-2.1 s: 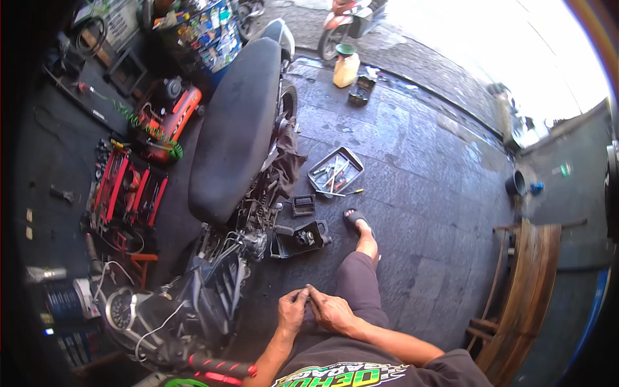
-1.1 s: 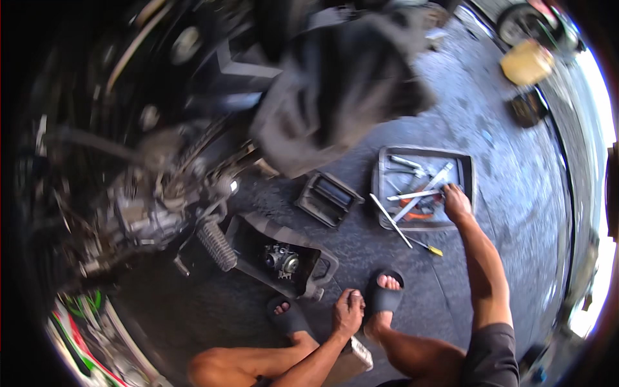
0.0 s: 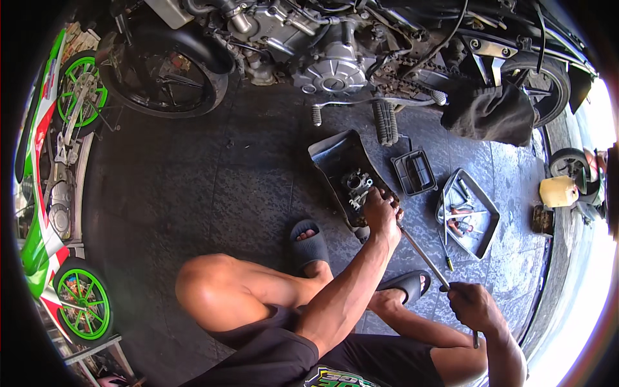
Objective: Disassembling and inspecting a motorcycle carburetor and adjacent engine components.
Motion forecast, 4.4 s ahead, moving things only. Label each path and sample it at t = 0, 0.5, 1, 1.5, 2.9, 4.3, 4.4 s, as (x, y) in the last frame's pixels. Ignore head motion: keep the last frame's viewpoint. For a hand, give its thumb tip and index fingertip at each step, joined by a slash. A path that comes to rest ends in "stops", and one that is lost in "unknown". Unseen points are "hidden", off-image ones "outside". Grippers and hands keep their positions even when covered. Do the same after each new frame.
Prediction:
T-handle socket wrench: (426, 259) (418, 273) (448, 239) (430, 237) (413, 228) (414, 218) (413, 219)
metal carburetor body: (357, 186) (357, 186) (368, 183) (353, 183) (332, 184) (326, 178) (325, 178)
round carburetor top cap: (368, 198) (368, 198) hidden hidden (332, 192) (326, 186) (326, 186)
small metal hex key: (383, 194) (396, 207) hidden hidden (369, 182) (367, 174) (367, 174)
left hand: (374, 187)/(382, 194) (390, 199)/(395, 209) (377, 185)/(365, 164) (365, 189)/(351, 172) (344, 167)/(328, 162) (335, 158)/(326, 160) (335, 158)/(326, 160)
right hand: (452, 293)/(449, 295) (447, 284)/(416, 290) (462, 298)/(448, 298) (450, 276)/(439, 279) (431, 265)/(417, 267) (424, 263)/(429, 253) (423, 264)/(428, 255)

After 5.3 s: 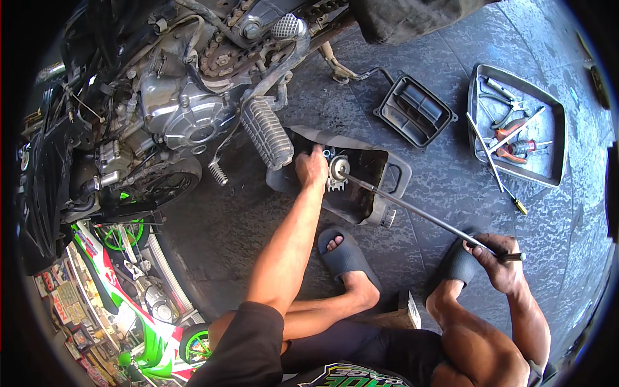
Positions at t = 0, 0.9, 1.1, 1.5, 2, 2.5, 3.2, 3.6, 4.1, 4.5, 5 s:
T-handle socket wrench: (422, 214) (411, 222) (411, 222) (408, 218) (416, 218) (426, 222) (535, 149) (519, 144) stops
round carburetor top cap: (339, 168) (335, 171) (337, 171) (339, 171) (352, 172) (344, 168) hidden hidden (341, 172) stops
small metal hex key: (344, 175) (332, 186) (334, 186) (332, 186) (341, 187) (343, 191) hidden hidden (347, 186) (350, 184) (352, 186)
left hand: (314, 148)/(315, 155) (305, 149)/(307, 153) (307, 149)/(309, 154) (305, 150)/(310, 155) (300, 156)/(303, 159) (333, 167)/(326, 150) (345, 185)/(344, 178) (343, 187)/(341, 180) (339, 187)/(332, 163) stops
right hand: (471, 248)/(472, 244) (461, 253)/(461, 252) (462, 254)/(461, 253) (469, 245)/(458, 252) (462, 251)/(464, 249) (472, 247)/(475, 235) (541, 173)/(548, 173) (432, 178)/(440, 170) (347, 183)/(363, 183) (351, 182)/(364, 184) (345, 184)/(357, 178)

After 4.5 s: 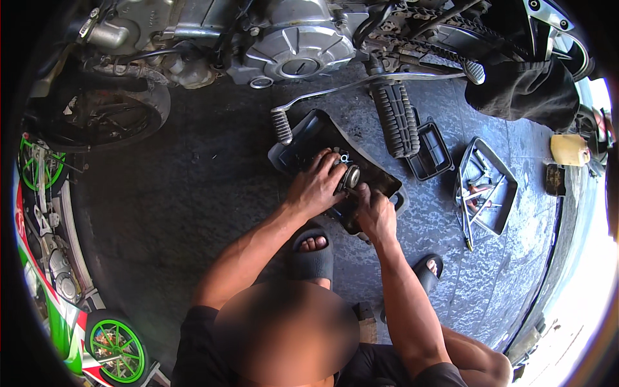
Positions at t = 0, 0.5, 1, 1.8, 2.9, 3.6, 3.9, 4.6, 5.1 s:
metal carburetor body: (339, 169) (339, 170) (338, 169) (338, 170) (337, 164) (335, 166) (334, 168) (327, 173) (332, 173)
left hand: (342, 193)/(343, 167) (341, 194)/(343, 168) (341, 193)/(342, 168) (340, 194)/(342, 168) (340, 191)/(342, 185) (348, 176)/(330, 145) (342, 183)/(324, 151) (343, 191)/(320, 156) (346, 191)/(322, 156)
right hand: (361, 191)/(365, 196) (357, 191)/(363, 189) (358, 192)/(362, 194) (354, 195)/(358, 195) (370, 172)/(368, 178) (362, 172)/(367, 180) (362, 172)/(366, 179) (362, 183)/(367, 184) (367, 175)/(368, 181)

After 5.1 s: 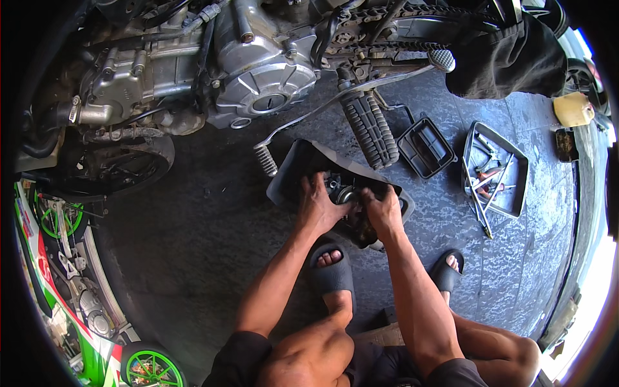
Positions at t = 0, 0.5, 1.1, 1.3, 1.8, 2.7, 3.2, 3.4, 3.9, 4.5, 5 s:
metal carburetor body: (335, 188) (331, 189) (332, 189) (336, 190) (335, 194) (334, 193) (318, 193) (319, 194) (323, 194) (320, 189) (320, 189)
round carburetor top cap: (345, 195) (343, 197) (348, 198) (370, 204) (367, 197) stops
diaphragm slide with needle: hidden hidden hidden hidden (342, 197) (335, 195) (315, 195) (315, 199) (322, 204) (357, 206) (363, 211)
left hand: (351, 203)/(322, 173) (350, 206)/(321, 173) (350, 207)/(322, 174) (351, 205)/(323, 174) (341, 188)/(321, 175) (321, 181)/(313, 178) (289, 183)/(290, 171) (287, 186)/(290, 173) (294, 194)/(291, 178) (303, 189)/(293, 180) (320, 189)/(307, 174)
right hand: (368, 184)/(372, 188) (365, 187)/(370, 187) (367, 193)/(371, 186) (377, 198)/(381, 192) (375, 218)/(381, 216) (386, 195)/(385, 195) (368, 210)/(369, 210) (342, 231)/(346, 213) (311, 234)/(325, 204) (345, 220)/(354, 206) (375, 219)/(365, 216)

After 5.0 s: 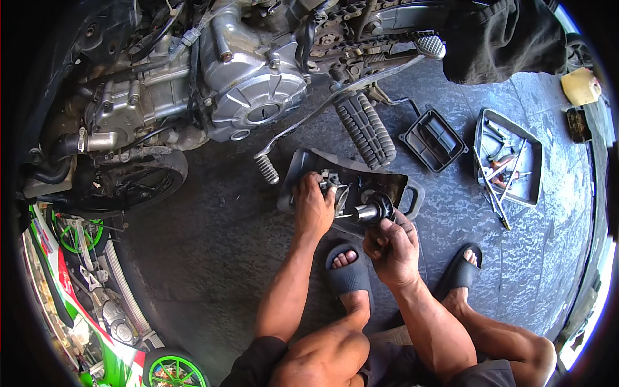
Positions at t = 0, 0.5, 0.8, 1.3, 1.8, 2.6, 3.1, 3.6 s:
diaphragm slide with needle: (372, 210) (352, 224) (343, 223) (342, 229) (355, 240) (356, 251) (361, 249) (361, 260)
left hand: (333, 190)/(320, 176) (332, 203)/(348, 202) (320, 201)/(336, 195) (315, 208)/(329, 207) (319, 219)/(328, 225) (329, 242)/(339, 238) (335, 239)/(345, 235) (344, 245)/(349, 247)
right hand: (385, 218)/(375, 215) (374, 225)/(360, 227) (370, 228)/(359, 228) (373, 232)/(359, 228) (373, 231)/(354, 230) (366, 236)/(355, 233) (374, 234)/(358, 232) (364, 249)/(357, 242)

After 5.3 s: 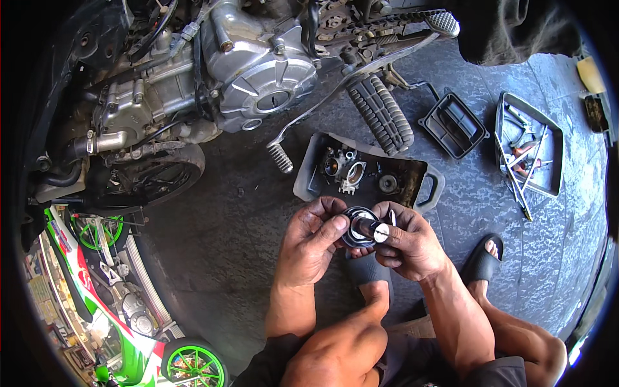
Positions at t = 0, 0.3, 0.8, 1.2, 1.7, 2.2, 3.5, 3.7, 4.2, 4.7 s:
diaphragm slide with needle: (365, 227) (362, 222) (364, 231) (362, 229) (358, 231) (359, 232) hidden hidden hidden (511, 329)
left hand: (341, 216)/(346, 207) (330, 210)/(339, 201) (345, 224)/(341, 215) (351, 234)/(339, 227) (346, 232)/(330, 224) (354, 240)/(334, 232) unknown
right hand: (378, 227)/(373, 218) (378, 235)/(370, 216) (370, 232)/(377, 219) (376, 235)/(383, 232) (370, 244)/(380, 233) (372, 246)/(380, 225) unknown

